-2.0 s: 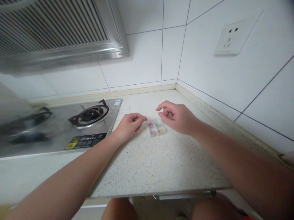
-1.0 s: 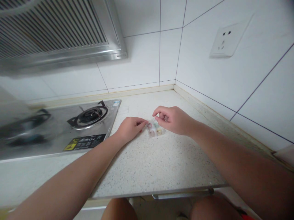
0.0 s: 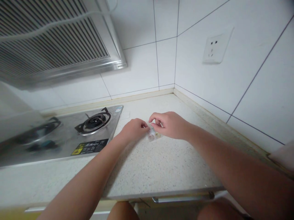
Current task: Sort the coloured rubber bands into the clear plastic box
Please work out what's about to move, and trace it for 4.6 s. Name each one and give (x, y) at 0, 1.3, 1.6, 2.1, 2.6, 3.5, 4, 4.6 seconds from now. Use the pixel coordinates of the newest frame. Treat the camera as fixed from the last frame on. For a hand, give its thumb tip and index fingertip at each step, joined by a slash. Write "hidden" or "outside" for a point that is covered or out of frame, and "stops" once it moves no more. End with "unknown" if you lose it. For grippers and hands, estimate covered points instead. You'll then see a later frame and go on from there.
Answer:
pale pink rubber band: hidden hidden hidden (122, 132) (122, 131) (141, 129) (145, 131) (147, 129)
left hand: (150, 128)/(147, 133) (153, 123)/(152, 129) (147, 123)/(146, 126) (128, 117)/(128, 117) (121, 129)/(121, 130) (140, 124)/(139, 125) (148, 128)/(147, 130) (150, 132)/(148, 132)
right hand: (153, 125)/(151, 124) (155, 121)/(153, 121) (158, 121)/(156, 121) (158, 124)/(157, 124) (158, 124)/(158, 124) (155, 128)/(154, 127) (150, 133)/(149, 133) (148, 127)/(149, 128)

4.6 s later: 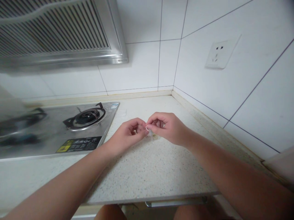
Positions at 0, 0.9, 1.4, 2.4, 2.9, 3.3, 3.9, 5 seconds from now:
pale pink rubber band: (147, 129) (147, 126) (147, 125) (147, 124) (148, 125) (148, 125) (148, 127) (139, 124)
left hand: (149, 132)/(147, 131) (147, 128)/(144, 129) (149, 128)/(145, 129) (146, 125)/(145, 128) (146, 125)/(145, 128) (146, 126)/(147, 127) (149, 129)/(147, 129) (144, 121)/(142, 126)
right hand: (147, 127)/(147, 128) (147, 127)/(149, 128) (148, 126)/(149, 128) (149, 124)/(149, 127) (149, 126)/(150, 127) (149, 128)/(153, 127) (149, 131)/(154, 129) (149, 123)/(152, 126)

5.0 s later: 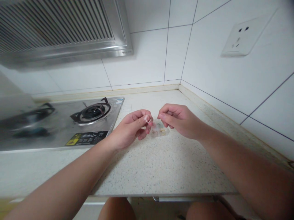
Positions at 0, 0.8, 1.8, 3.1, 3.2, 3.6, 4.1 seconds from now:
pale pink rubber band: (147, 119) (152, 121) (157, 119) (154, 125) (155, 126) (155, 126) hidden
left hand: (152, 116)/(151, 121) (152, 117)/(147, 116) (153, 115)/(154, 119) (149, 127)/(147, 133) (149, 127)/(148, 132) (149, 129)/(151, 126) (130, 114)/(127, 103)
right hand: (158, 117)/(160, 121) (159, 120)/(159, 118) (159, 120)/(161, 118) (157, 126)/(158, 127) (159, 122)/(160, 123) (165, 139)/(154, 113) (166, 110)/(163, 104)

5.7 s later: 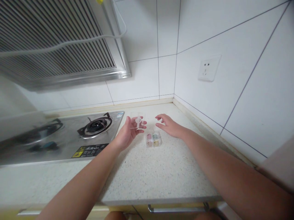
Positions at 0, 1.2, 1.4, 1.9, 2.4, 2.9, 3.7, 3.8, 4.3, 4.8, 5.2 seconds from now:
clear plastic lid: (137, 123) (144, 129) (145, 128) (144, 127) (145, 127) (148, 125) (149, 127) (149, 129) (150, 133) stops
left hand: (129, 115)/(144, 119) (146, 143)/(143, 117) (146, 140)/(144, 116) (146, 139)/(142, 115) (146, 140)/(142, 117) (145, 136)/(141, 115) (145, 138)/(143, 121) (145, 139)/(144, 124) (148, 133)/(147, 131) (147, 131)/(143, 139) (147, 130)/(146, 138)
right hand: (156, 124)/(155, 119) (147, 142)/(145, 119) (146, 142)/(144, 117) (147, 140)/(145, 118) (149, 137)/(145, 118) (154, 132)/(148, 116) (154, 137)/(150, 119) (154, 138)/(151, 121) (155, 133)/(153, 126) (153, 129)/(153, 127) (154, 128)/(153, 129)

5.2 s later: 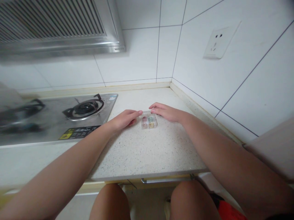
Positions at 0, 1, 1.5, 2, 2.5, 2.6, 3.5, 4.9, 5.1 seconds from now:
clear plastic compartment box: (149, 122) (149, 122) (149, 122) (148, 113) (146, 112) (146, 111) (143, 107) stops
clear plastic lid: (146, 114) (147, 118) (148, 118) (148, 110) (147, 109) (146, 108) (144, 104) stops
left hand: (143, 112)/(142, 120) (145, 125)/(143, 117) (145, 129)/(143, 117) (144, 123)/(143, 106) (140, 115)/(144, 107) (139, 113)/(143, 107) (139, 110)/(141, 102) (139, 109)/(139, 99) (141, 111)/(142, 100)
right hand: (150, 110)/(149, 111) (153, 126)/(149, 112) (154, 129)/(148, 113) (153, 117)/(148, 107) (153, 115)/(147, 108) (152, 114)/(147, 107) (150, 110)/(147, 103) (151, 107)/(150, 100) (151, 108)/(148, 103)

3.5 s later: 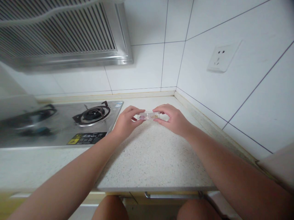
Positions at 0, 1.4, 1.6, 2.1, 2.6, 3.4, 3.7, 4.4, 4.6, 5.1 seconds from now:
left hand: (144, 119)/(146, 111) (144, 118)/(144, 108) (146, 120)/(147, 110) (146, 120)/(149, 112) (145, 119)/(146, 111) (147, 120)/(145, 108) (144, 112)/(144, 112) stops
right hand: (155, 120)/(153, 112) (156, 117)/(155, 110) (156, 118)/(154, 112) (155, 119)/(153, 113) (158, 115)/(157, 110) (155, 125)/(155, 105) (156, 128)/(153, 108) (155, 121)/(153, 107) stops

